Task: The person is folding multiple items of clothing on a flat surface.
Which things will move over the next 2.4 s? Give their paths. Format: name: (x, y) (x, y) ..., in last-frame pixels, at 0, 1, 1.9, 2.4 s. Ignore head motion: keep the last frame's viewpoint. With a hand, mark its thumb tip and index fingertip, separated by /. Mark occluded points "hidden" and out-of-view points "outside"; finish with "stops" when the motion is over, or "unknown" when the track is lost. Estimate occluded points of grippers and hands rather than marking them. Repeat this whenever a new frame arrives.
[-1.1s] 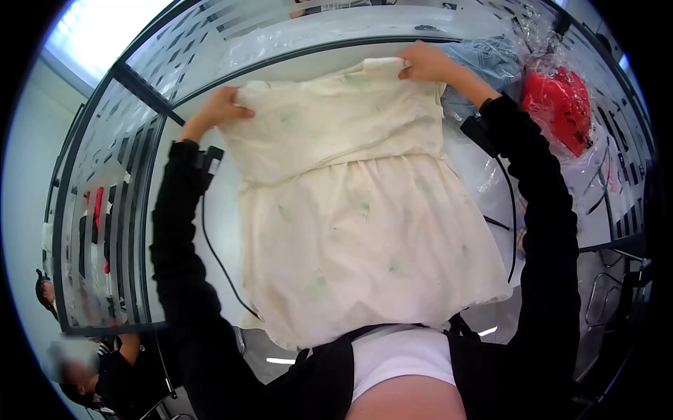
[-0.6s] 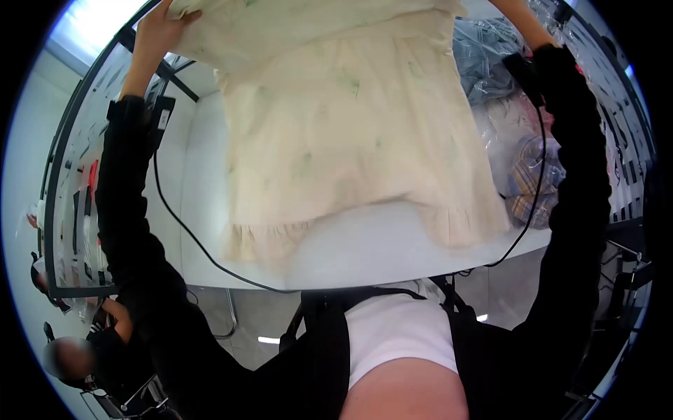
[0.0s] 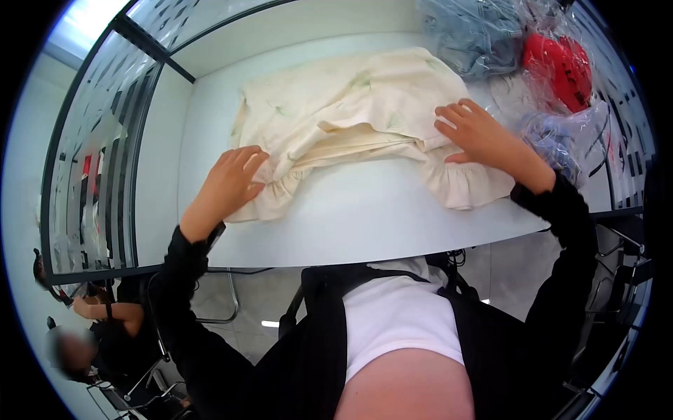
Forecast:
cream dress with green floral print: (352, 113) (366, 106) (364, 126) (369, 132)
left hand: (259, 189)/(268, 160) (274, 130)/(278, 123) (273, 208)/(270, 175) (240, 179)/(245, 163)
right hand: (455, 155)/(444, 133) (452, 127)/(449, 126) (447, 198)/(460, 162) (468, 196)/(479, 173)

